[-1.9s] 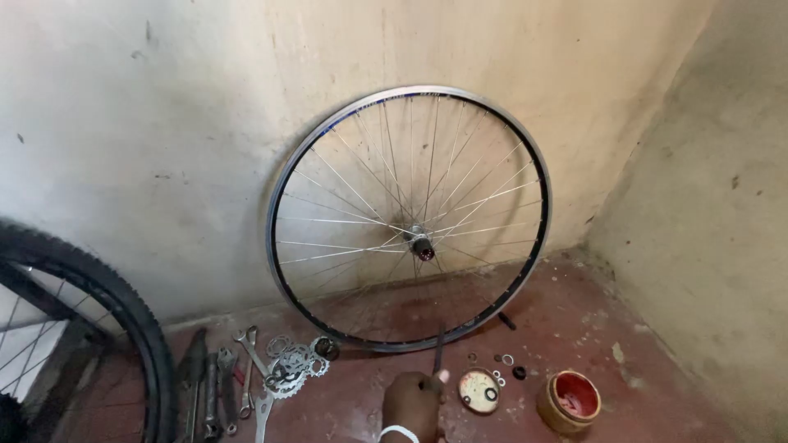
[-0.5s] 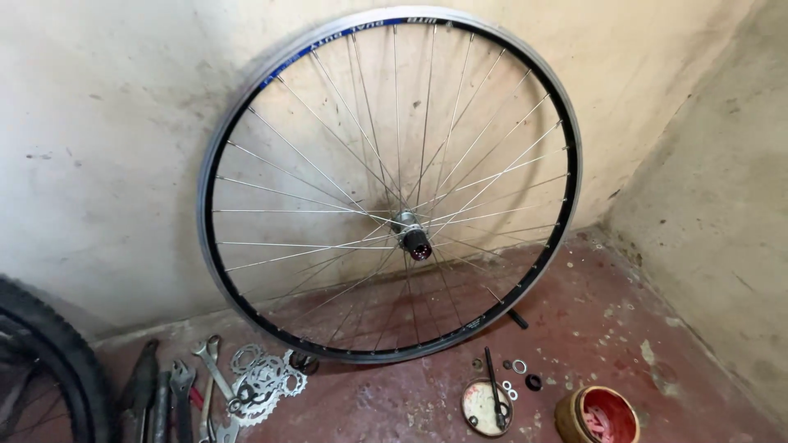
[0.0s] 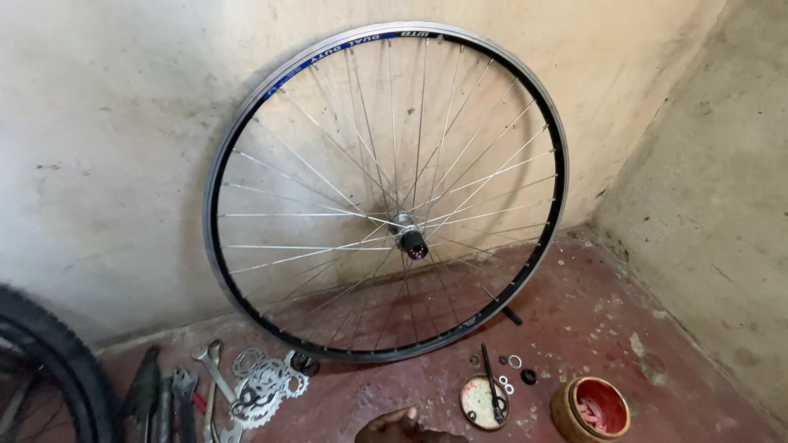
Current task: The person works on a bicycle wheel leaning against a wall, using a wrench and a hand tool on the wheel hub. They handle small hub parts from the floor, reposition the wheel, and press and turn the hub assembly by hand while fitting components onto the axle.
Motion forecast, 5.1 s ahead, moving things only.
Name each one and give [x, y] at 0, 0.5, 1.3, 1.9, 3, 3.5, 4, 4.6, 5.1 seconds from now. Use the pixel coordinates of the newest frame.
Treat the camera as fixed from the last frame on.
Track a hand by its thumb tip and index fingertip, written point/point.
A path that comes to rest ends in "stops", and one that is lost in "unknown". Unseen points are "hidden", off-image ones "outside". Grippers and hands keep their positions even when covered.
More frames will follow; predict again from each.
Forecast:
dark hub seal ring: [499, 404] hidden hidden [457, 311] [418, 251] [408, 242] [407, 242] [404, 235] [405, 234]
left hand: [401, 420]/[404, 417] [392, 420]/[398, 407] [464, 422]/[451, 397] [453, 322]/[454, 315] [418, 268]/[413, 258] [405, 260]/[405, 249] [404, 256]/[398, 247] stops

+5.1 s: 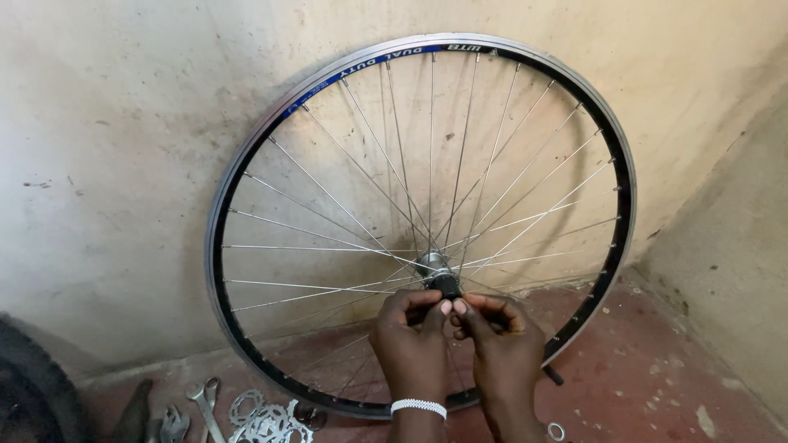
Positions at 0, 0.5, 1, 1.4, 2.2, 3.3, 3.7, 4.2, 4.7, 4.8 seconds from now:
left hand: [446, 312]/[437, 301] [446, 316]/[442, 300] [447, 308]/[439, 308] [439, 308]/[435, 303] [442, 378]/[447, 359] [467, 435]/[474, 438] outside outside/[440, 414] [194, 442]/outside outside
right hand: [459, 310]/[465, 303] [465, 313]/[468, 304] [458, 308]/[465, 304] [456, 306]/[459, 301] [475, 380]/[465, 392] [526, 417]/[531, 420] [553, 392]/[552, 387] [429, 414]/outside outside outside

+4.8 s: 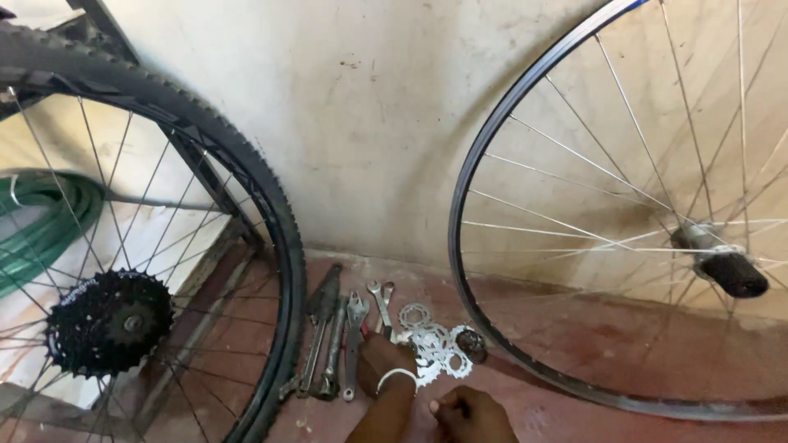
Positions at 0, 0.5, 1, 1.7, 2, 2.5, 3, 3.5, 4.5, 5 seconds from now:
black-handled screwdriver: hidden [401, 366] [740, 368] outside outside outside outside outside outside outside
silver combination wrench: [383, 311] [397, 325] outside [779, 341] [763, 331] [746, 345] outside [715, 395] hidden hidden
left hand: [401, 351]/[390, 354] [415, 365]/[416, 372] [733, 356]/[720, 331] outside outside outside outside outside outside outside
right hand: [439, 413]/[449, 421] [482, 383]/[487, 394] outside/[755, 382] outside/[766, 336] outside/[747, 332] [772, 363]/[728, 368] outside/[761, 429] [724, 421]/[700, 428] unknown

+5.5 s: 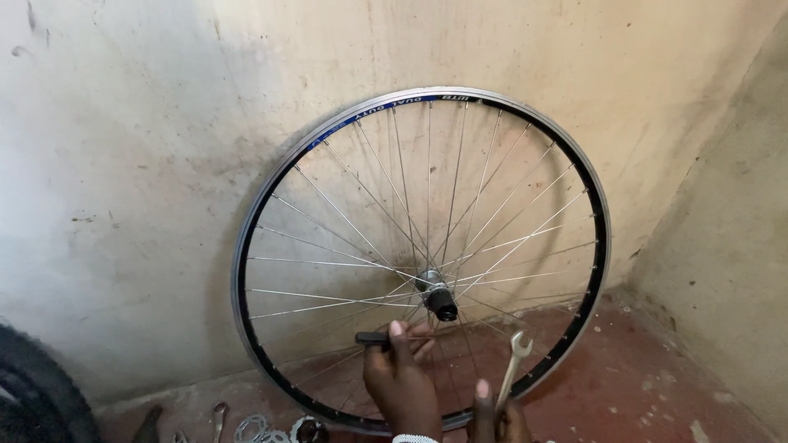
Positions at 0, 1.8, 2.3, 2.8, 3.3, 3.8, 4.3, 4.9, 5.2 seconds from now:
black-handled screwdriver: [382, 338] [428, 302] [475, 350] [478, 349] [480, 348] [491, 338] [508, 345] [503, 337] [504, 331]
silver combination wrench: [508, 378] hidden hidden [511, 370] [517, 341] [527, 341] [555, 380] [533, 364] [527, 355]
left hand: [395, 324]/[410, 322] [453, 309]/[453, 299] [464, 343]/[471, 319] [464, 339]/[471, 318] [479, 340]/[478, 321] [496, 333]/[507, 335] [498, 331]/[511, 322] [492, 318]/[505, 318] [491, 313]/[503, 309]

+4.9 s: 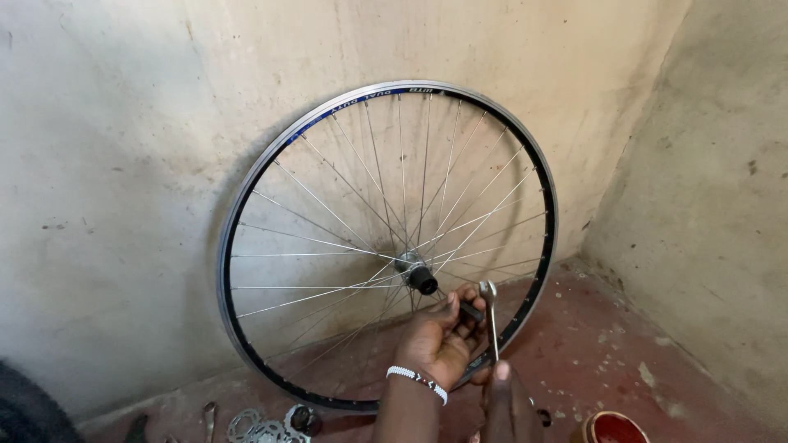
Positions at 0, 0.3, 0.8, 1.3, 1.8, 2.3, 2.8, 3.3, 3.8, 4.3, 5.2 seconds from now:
black-handled screwdriver: [467, 309] [467, 304] [460, 302] [463, 307] [461, 308] [456, 329] [461, 320] [459, 325] [455, 321] [455, 325] outside
silver combination wrench: [494, 330] [488, 322] [475, 320] [491, 320] [488, 327] [505, 330] [507, 342] [497, 341] [496, 336] [477, 344] [442, 436]
left hand: [456, 293]/[467, 292] [455, 289]/[465, 285] [456, 291]/[461, 287] [453, 294]/[455, 288] [453, 293]/[459, 289] [447, 311]/[455, 310] [452, 299]/[462, 307] [451, 302]/[456, 311] [447, 298]/[452, 298] [451, 300]/[460, 315] outside
right hand: [511, 371]/[474, 386] [487, 364]/[475, 374] [491, 370]/[477, 375] [487, 374]/[483, 383] [486, 376]/[484, 379] [499, 380]/[485, 396] [494, 390]/[480, 398] [493, 389]/[478, 402] [492, 384]/[474, 400] [476, 393]/[468, 395] outside

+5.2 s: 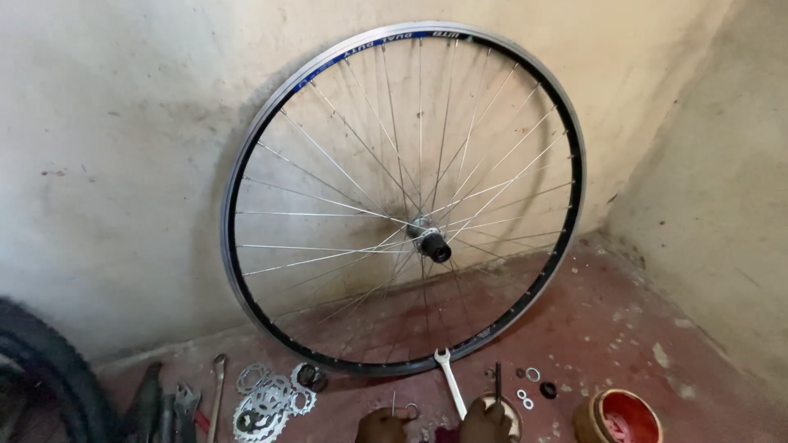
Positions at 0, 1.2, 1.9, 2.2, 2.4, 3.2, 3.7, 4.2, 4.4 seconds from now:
dark hub seal ring: [411, 411] hidden [412, 303] [438, 266] [440, 246] [436, 239] stops
black-handled screwdriver: [393, 410] hidden [376, 301] [401, 261] [403, 250] [402, 252] [409, 261] [426, 289] [450, 297]
silver combination wrench: [454, 389] [444, 358] [444, 358] [444, 358] [444, 358] [444, 358] [444, 358] [444, 358] hidden
left hand: [395, 421]/[407, 419] [420, 437]/[423, 419] [402, 291]/[401, 309] [430, 262]/[430, 257] [431, 250]/[428, 239] [423, 248]/[422, 240] [434, 260]/[435, 252] [456, 294]/[453, 279] [462, 304]/[466, 292]
right hand: [475, 407]/[475, 411] [458, 357]/[462, 364] [415, 315]/[417, 304] [444, 277]/[444, 265] [450, 256]/[455, 245] [446, 250]/[449, 242] [440, 251]/[441, 253] [485, 253]/[458, 275] [475, 261]/[455, 273]

